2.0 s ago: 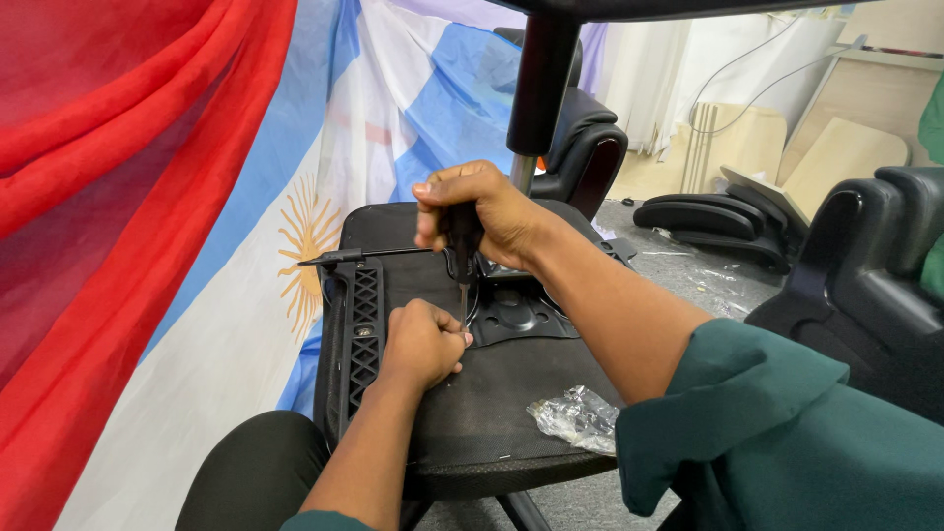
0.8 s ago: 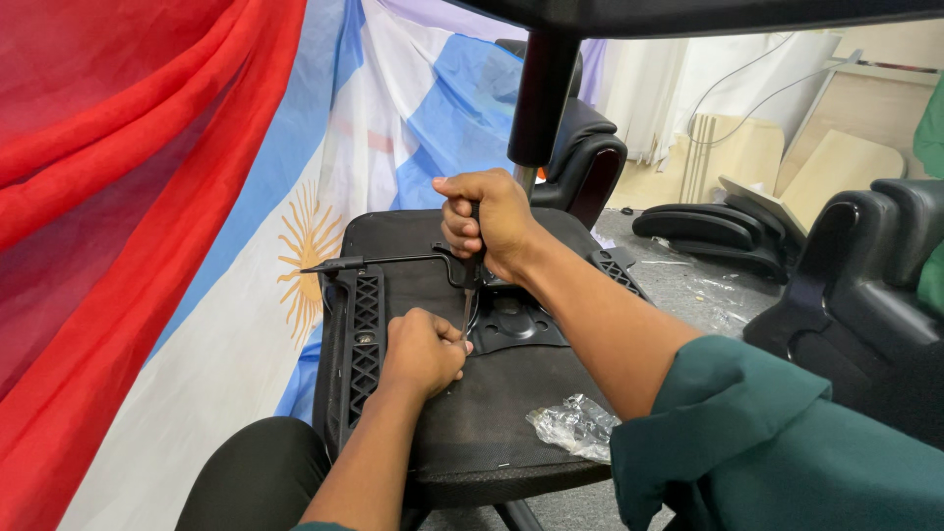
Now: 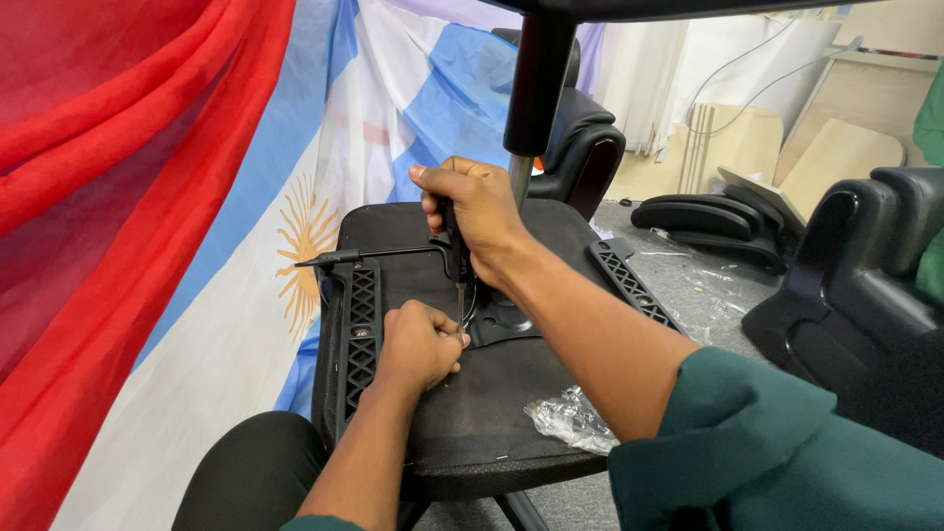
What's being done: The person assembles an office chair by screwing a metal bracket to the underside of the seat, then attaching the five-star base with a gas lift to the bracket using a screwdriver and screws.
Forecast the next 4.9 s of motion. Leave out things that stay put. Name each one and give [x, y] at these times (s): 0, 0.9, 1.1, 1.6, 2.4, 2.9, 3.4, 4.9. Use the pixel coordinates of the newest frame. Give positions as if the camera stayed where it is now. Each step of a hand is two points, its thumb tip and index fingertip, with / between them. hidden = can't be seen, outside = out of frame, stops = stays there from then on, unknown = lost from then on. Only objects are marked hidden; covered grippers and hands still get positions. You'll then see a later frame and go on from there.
black-handled screwdriver: [459, 257] [466, 288] [467, 312] [554, 267] [532, 286] [535, 286] [590, 334] [584, 318]
black office chair seat with gas lift and base: [484, 361] [484, 361] [484, 361] [484, 361] [497, 348] [499, 348] [501, 347] [507, 332]
brass-colored screw: hidden [654, 350] [654, 350] [654, 350] [654, 350] [654, 350] [654, 350] [618, 345]
left hand: [462, 337]/[459, 338] [460, 338]/[458, 338] [461, 338]/[458, 338] [457, 339]/[455, 337] [477, 341]/[452, 320] [467, 342]/[447, 316] [482, 344]/[437, 312] [530, 333]/[521, 319]
right hand: [414, 168]/[430, 196] [458, 162]/[455, 205] [453, 161]/[448, 202] [505, 198]/[517, 207] [518, 305]/[540, 281] [523, 309]/[542, 283] [542, 282]/[546, 289] [589, 347]/[584, 351]

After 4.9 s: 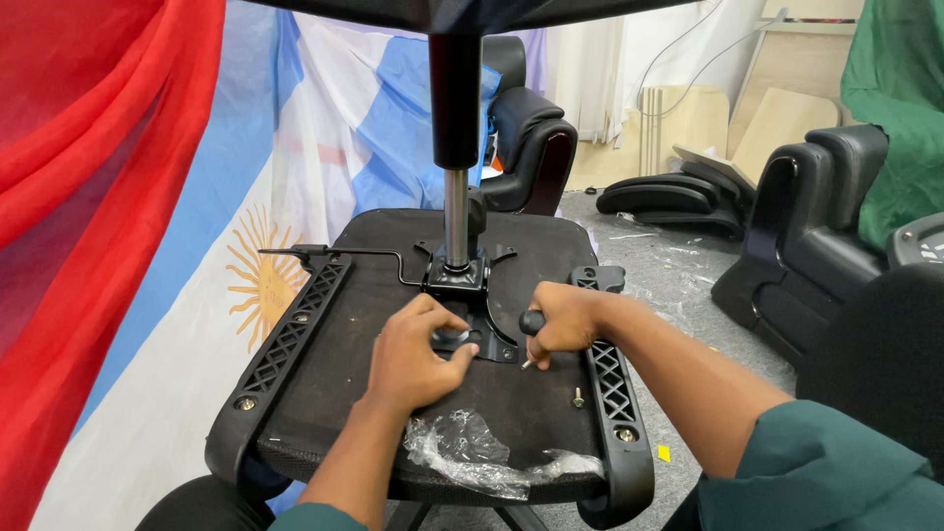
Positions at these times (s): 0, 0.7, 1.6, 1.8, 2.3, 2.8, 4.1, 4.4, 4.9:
black-handled screwdriver: [531, 326] [525, 321] [523, 320] [520, 327] [521, 326] [522, 327] [526, 276] [535, 264] [524, 266]
brass-colored screw: [527, 363] [507, 356] [509, 354] [507, 353] [505, 355] hidden [499, 346] stops
left hand: [470, 348]/[462, 333] [506, 361]/[503, 351] [504, 364]/[500, 345] [504, 365]/[502, 346] [503, 366]/[499, 348] [506, 366]/[501, 349] [509, 359]/[502, 347] stops
right hand: [537, 356]/[534, 360] [520, 361]/[526, 351] [522, 350]/[525, 340] [527, 350]/[524, 340] [520, 352]/[517, 342] [504, 354]/[522, 343] [511, 258]/[523, 220] [530, 246]/[543, 207] [517, 247]/[538, 216]

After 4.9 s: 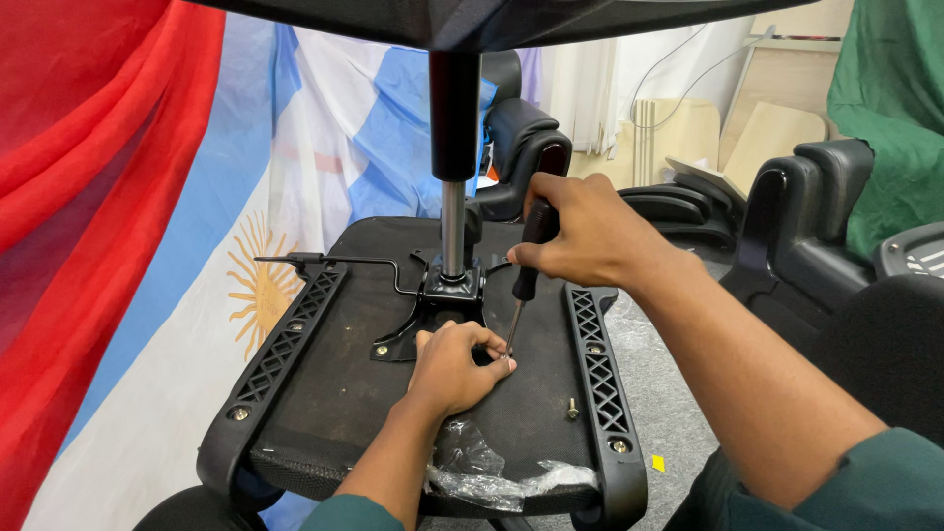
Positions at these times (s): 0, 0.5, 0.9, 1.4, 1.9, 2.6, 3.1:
black-handled screwdriver: [527, 274] [524, 274] [531, 275] [535, 282] [536, 270] [548, 272] [536, 279]
right hand: [520, 256]/[541, 225] [509, 242]/[560, 248] [545, 251]/[541, 245] [556, 249]/[543, 246] [559, 242]/[550, 237] [542, 236]/[569, 245] [531, 258]/[547, 239]

